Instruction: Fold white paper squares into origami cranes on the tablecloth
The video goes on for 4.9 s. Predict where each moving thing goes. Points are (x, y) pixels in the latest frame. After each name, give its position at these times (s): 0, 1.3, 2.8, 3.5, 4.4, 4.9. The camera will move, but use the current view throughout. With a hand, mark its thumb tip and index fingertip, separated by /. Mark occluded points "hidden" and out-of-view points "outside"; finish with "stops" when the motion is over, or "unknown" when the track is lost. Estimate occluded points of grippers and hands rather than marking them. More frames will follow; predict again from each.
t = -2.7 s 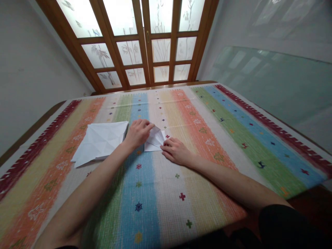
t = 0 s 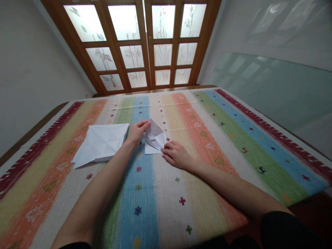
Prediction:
left hand: (152, 123)/(151, 123) (150, 123)/(149, 123) (156, 123)/(156, 123) (160, 135)/(157, 125) (158, 151)/(161, 148) (156, 148)/(156, 149)
right hand: (162, 156)/(162, 154) (162, 155)/(162, 154) (162, 135)/(164, 124) (167, 142)/(164, 129) (169, 147)/(164, 146) (164, 139)/(165, 141)

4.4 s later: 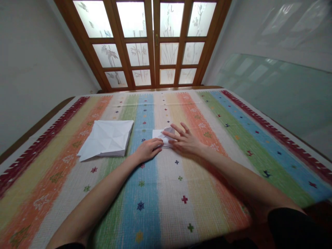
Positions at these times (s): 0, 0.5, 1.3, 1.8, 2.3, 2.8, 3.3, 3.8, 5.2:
folded white origami paper: (163, 137) (162, 137) (162, 135) (162, 136) (163, 137) (163, 148) (164, 150) (164, 158) (161, 162)
left hand: (161, 149)/(165, 146) (159, 146)/(159, 147) (158, 147)/(159, 148) (159, 147)/(160, 146) (158, 142)/(158, 137) (163, 134)/(162, 135) (162, 133)/(158, 142) (161, 131)/(161, 132) (157, 130)/(158, 133)
right hand: (173, 146)/(168, 145) (167, 138)/(168, 139) (167, 139)/(171, 122) (165, 136)/(165, 129) (166, 135)/(166, 134) (164, 139)/(167, 140) (162, 134)/(163, 133) (160, 139)/(162, 139) (159, 138)/(163, 142)

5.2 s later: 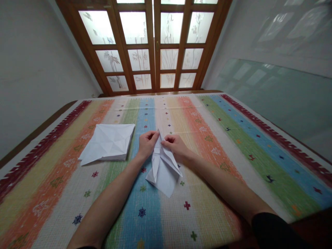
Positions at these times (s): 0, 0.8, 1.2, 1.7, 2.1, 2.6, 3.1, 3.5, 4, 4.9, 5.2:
folded white origami paper: (163, 167) (164, 170) (159, 161) (162, 157) (165, 154) (164, 157) stops
left hand: (159, 134)/(160, 136) (158, 132)/(160, 138) (156, 129)/(158, 133) (161, 136)/(161, 139) (160, 142)/(160, 142) (160, 147)/(164, 147) (157, 150)/(163, 150) (160, 163)/(163, 153) (162, 170)/(163, 152) (160, 167)/(166, 152) unknown
right hand: (161, 142)/(165, 146) (159, 141)/(163, 148) (160, 142)/(167, 149) (164, 139)/(169, 145) (166, 139)/(170, 144) (164, 146)/(165, 148) (167, 152)/(166, 153) (168, 156)/(166, 156) (172, 172)/(163, 163) (170, 185)/(164, 164) (167, 189)/(165, 163)

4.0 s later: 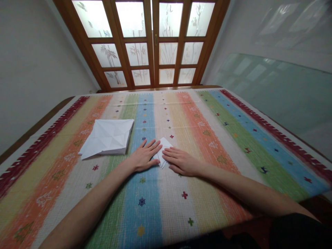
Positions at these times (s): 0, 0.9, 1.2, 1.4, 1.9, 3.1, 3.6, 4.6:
right hand: (170, 165)/(162, 156) (169, 177)/(163, 158) (166, 181)/(164, 156) (170, 177)/(166, 159) (169, 173)/(164, 157) (164, 154)/(161, 151) (166, 150)/(164, 147) (161, 154)/(161, 153)

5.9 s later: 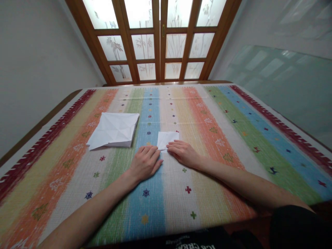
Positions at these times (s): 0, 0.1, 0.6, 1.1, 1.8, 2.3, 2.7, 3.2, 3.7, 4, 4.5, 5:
folded white origami paper: (168, 140) (168, 139) (166, 142) (169, 142) (170, 130) (173, 146) (174, 146) (174, 145) (174, 145) (173, 144) (174, 139) (172, 140)
left hand: (163, 163)/(161, 154) (167, 166)/(166, 149) (167, 172)/(167, 149) (165, 161)/(164, 151) (166, 138)/(161, 136) (169, 156)/(169, 139) (173, 156)/(168, 137) (174, 159)/(169, 135) (173, 157)/(169, 134) (173, 157)/(169, 134) (174, 154)/(170, 128) (175, 156)/(170, 128)
right hand: (170, 153)/(166, 153) (170, 153)/(166, 152) (164, 145)/(161, 134) (182, 143)/(177, 133) (177, 136)/(182, 121) (178, 137)/(172, 125) (185, 140)/(182, 141) (182, 146)/(180, 142) (184, 147)/(179, 138) (182, 145)/(181, 142) (179, 134)/(183, 142) (177, 154)/(175, 155)

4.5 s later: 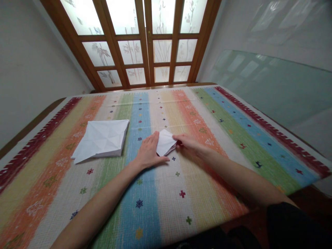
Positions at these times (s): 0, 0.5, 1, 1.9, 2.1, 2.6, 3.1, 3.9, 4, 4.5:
left hand: (167, 158)/(161, 132) (168, 160)/(161, 132) (162, 150)/(157, 131) (163, 164)/(173, 139) (161, 153)/(168, 148) (164, 149)/(161, 147) (165, 146)/(165, 147) (161, 143)/(158, 127) (160, 142)/(160, 130) (160, 139)/(162, 134)
right hand: (170, 137)/(175, 145) (170, 158)/(167, 160) (161, 162)/(159, 153) (167, 155)/(161, 150) (167, 154)/(162, 151) (171, 154)/(171, 155) (170, 150)/(171, 153) (170, 150)/(168, 149) stops

